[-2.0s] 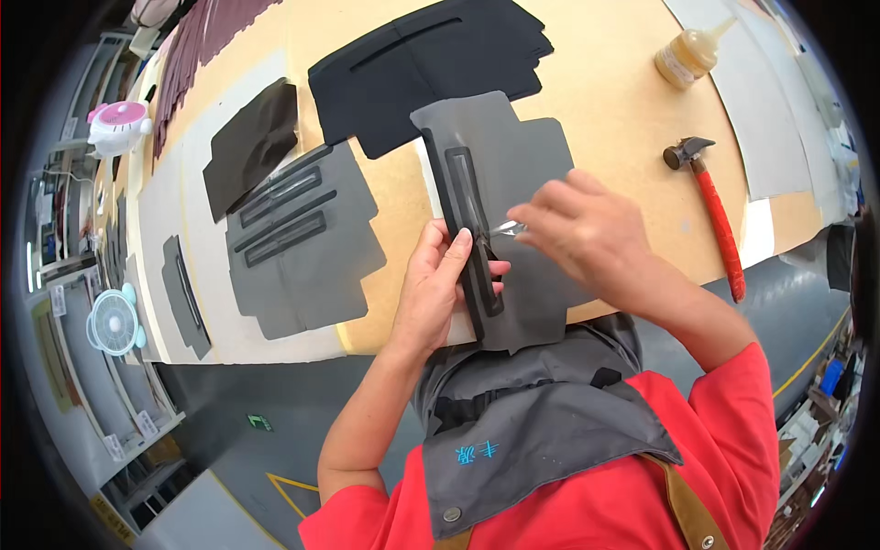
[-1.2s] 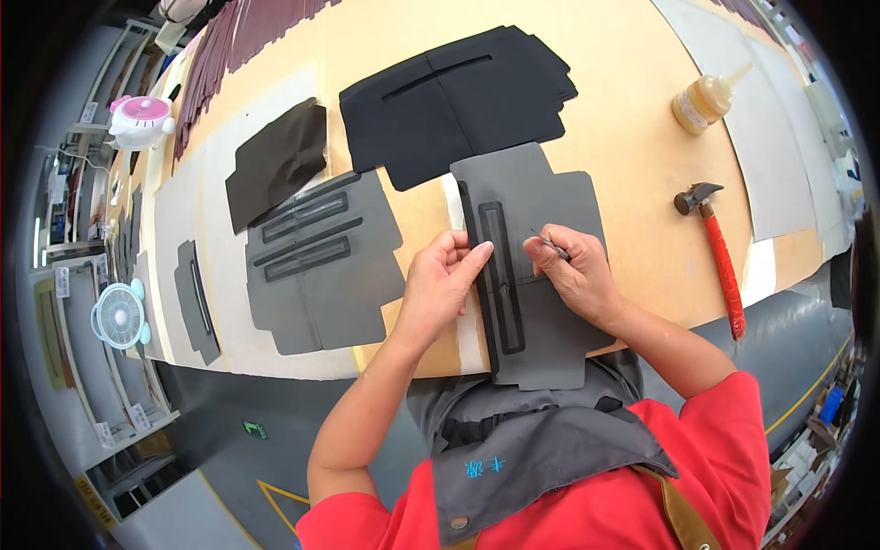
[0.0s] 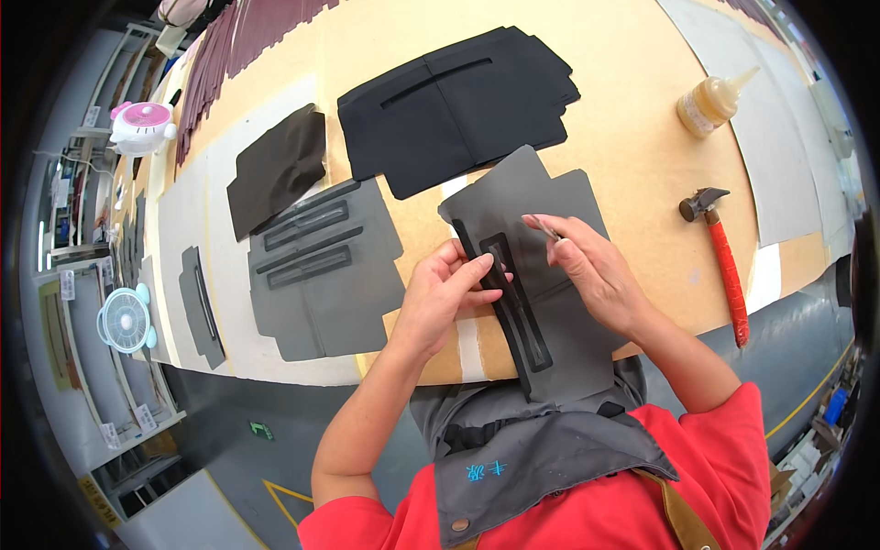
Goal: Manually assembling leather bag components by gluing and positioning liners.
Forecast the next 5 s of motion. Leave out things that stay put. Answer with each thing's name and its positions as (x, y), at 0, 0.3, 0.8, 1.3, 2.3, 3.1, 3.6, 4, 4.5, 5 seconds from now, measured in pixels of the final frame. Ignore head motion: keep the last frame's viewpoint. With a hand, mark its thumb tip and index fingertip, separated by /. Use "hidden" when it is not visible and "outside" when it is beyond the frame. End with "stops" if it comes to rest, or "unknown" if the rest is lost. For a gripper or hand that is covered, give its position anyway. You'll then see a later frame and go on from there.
metal thread snips: (549, 231) (542, 271) (528, 273) (527, 274) (530, 278) stops
left hand: (486, 255)/(493, 249) (485, 260)/(489, 251) (489, 269)/(495, 255) stops
right hand: (552, 240)/(537, 234) (558, 272)/(537, 270) (543, 274)/(531, 286) (542, 277)/(531, 285) (546, 281)/(533, 286) stops

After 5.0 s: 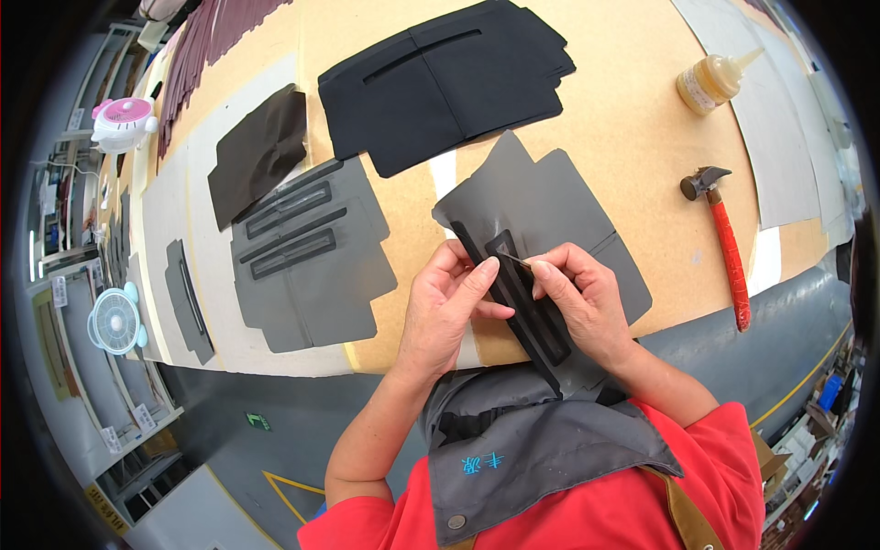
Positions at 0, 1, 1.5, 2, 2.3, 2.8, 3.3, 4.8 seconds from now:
grey fabric liner panel with black-edged slot: (547, 257) (547, 257) (549, 256) (548, 257) (548, 257) (535, 242) (529, 244) (546, 250)
metal thread snips: (524, 263) (524, 263) (524, 263) (525, 264) (529, 258) (535, 288) (538, 269) (538, 320)

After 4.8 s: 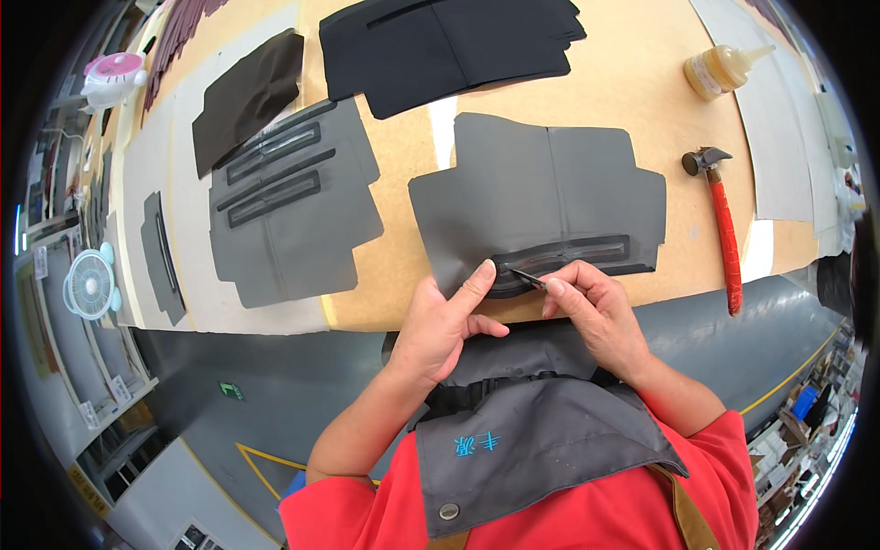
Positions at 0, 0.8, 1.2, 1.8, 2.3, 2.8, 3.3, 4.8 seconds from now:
grey fabric liner panel with black-edged slot: (545, 206) (545, 206) (545, 207) (543, 207) (542, 206) (541, 207) (540, 204) (540, 236)
metal thread snips: (532, 279) (529, 280) (529, 280) (529, 279) (529, 279) (530, 280) (562, 281) (565, 151)
left hand: (489, 261)/(492, 261) (492, 267)/(495, 263) (489, 266)/(493, 261) (489, 268)/(496, 261) (490, 268)/(494, 262) (491, 269)/(495, 263) (481, 262)/(483, 251) (237, 331)/(173, 219)
right hand: (552, 282)/(542, 290) (545, 283)/(540, 292) (545, 281)/(540, 291) (545, 280)/(540, 290) (543, 281)/(540, 291) (542, 281)/(539, 291) (566, 280)/(559, 277) (543, 164)/(551, 158)

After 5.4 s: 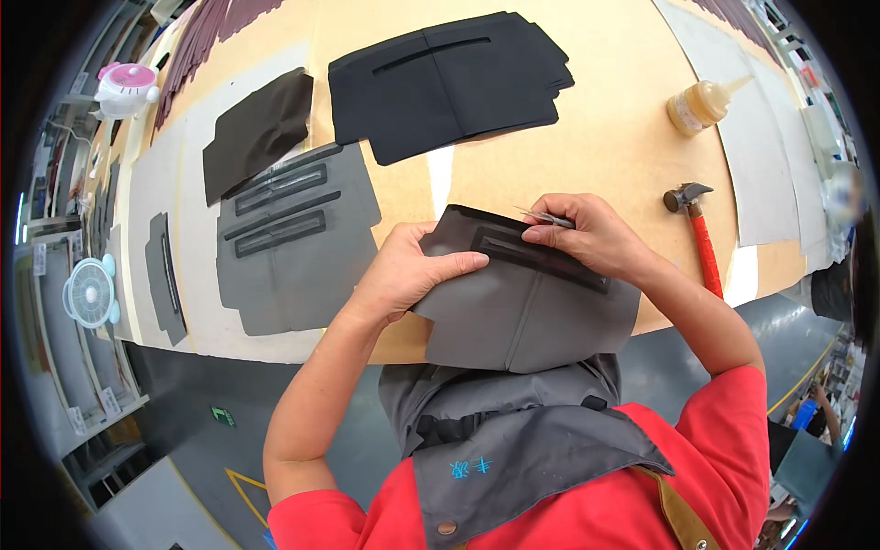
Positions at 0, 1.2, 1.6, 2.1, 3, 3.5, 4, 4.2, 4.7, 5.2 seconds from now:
grey fabric liner panel with black-edged slot: (529, 286) (520, 285) (521, 285) (520, 286) (528, 286) (531, 306) (531, 312) stops
metal thread snips: (550, 219) (535, 251) (533, 251) (535, 251) (553, 239) (526, 282) (521, 287) (520, 290) (513, 293) (511, 292)
left hand: (487, 260)/(478, 242) (493, 264)/(484, 249) (495, 266)/(485, 252) (497, 267)/(485, 250) (493, 265)/(484, 248) (474, 268)/(474, 264) (475, 277)/(476, 276) (475, 278)/(475, 275) (478, 291)/(482, 281) (480, 292)/(483, 282)
right hand: (526, 236)/(532, 237) (529, 255)/(533, 249) (530, 255)/(534, 251) (531, 254)/(535, 252) (548, 243)/(549, 245) (537, 289)/(531, 287) (535, 292)/(529, 296) (534, 295)/(530, 299) (525, 298)/(523, 303) (526, 296)/(525, 305)

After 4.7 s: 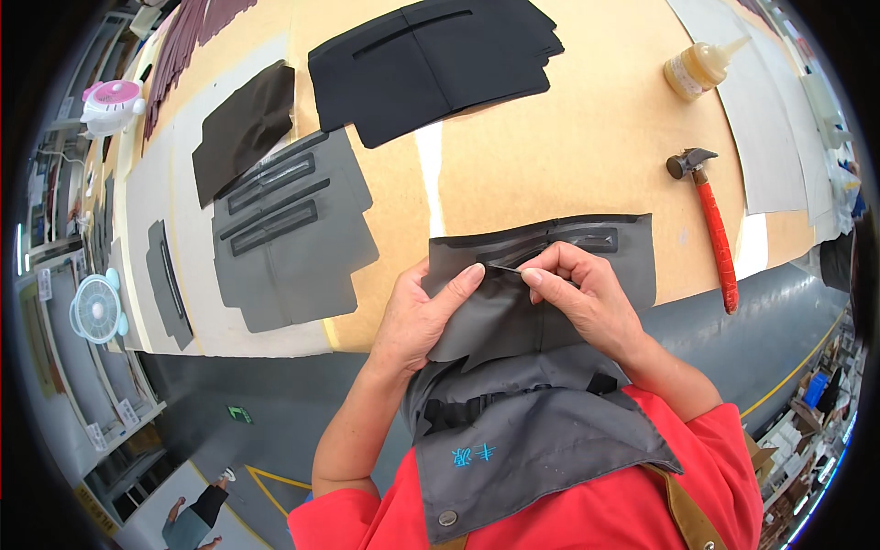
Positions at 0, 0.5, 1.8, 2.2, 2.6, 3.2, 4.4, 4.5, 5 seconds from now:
grey fabric liner panel with black-edged slot: (536, 291) (535, 293) (534, 284) (526, 283) (513, 275) (524, 289) (522, 268) stops
metal thread snips: (514, 269) (513, 269) (562, 237) (617, 104) stops
left hand: (478, 269)/(482, 258) (479, 270)/(483, 259) (475, 262)/(477, 252) (449, 261)/(447, 249) (431, 268)/(421, 248) (383, 283)/(419, 230) (457, 233)/(444, 232) (451, 233)/(443, 234) (437, 237)/(431, 237)
right hand: (527, 273)/(526, 279) (528, 272)/(528, 281) (567, 235)/(563, 236) (568, 211)/(572, 179) (588, 232)/(581, 219) (614, 225)/(585, 228) (596, 222)/(613, 220) (598, 222)/(610, 221) (598, 221)/(607, 224)

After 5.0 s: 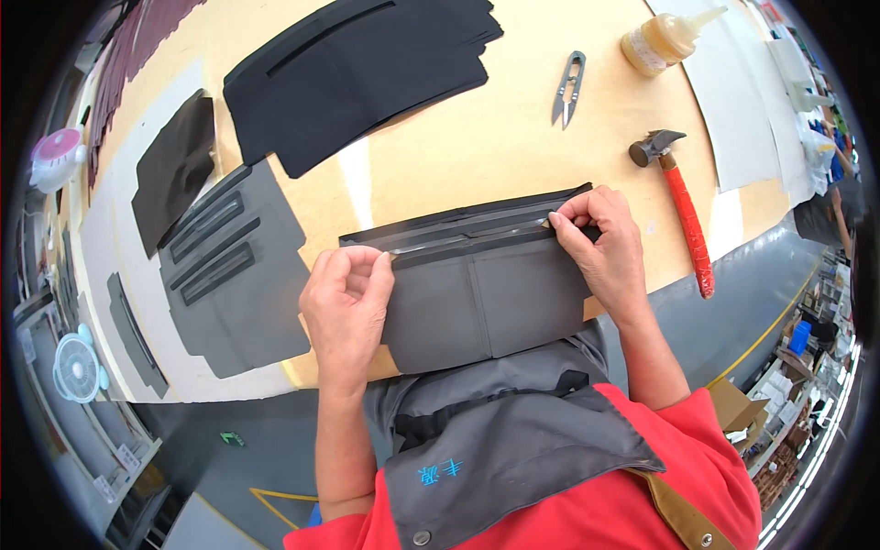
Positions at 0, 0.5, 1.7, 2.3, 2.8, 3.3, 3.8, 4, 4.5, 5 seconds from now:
left hand: (380, 260)/(375, 261) (387, 254)/(378, 257) (383, 258)/(312, 216) (403, 269)/(374, 220) (400, 280)/(402, 253) (400, 284)/(406, 253) (394, 285)/(404, 247) (389, 288)/(405, 245) (370, 294)/(398, 247) (376, 294)/(397, 246)
right hand: (557, 220)/(566, 223) (560, 220)/(572, 221) (436, 236)/(443, 203) (447, 244)/(451, 212) (441, 258)/(443, 238) (446, 246)/(427, 234) (465, 266)/(424, 243) stops

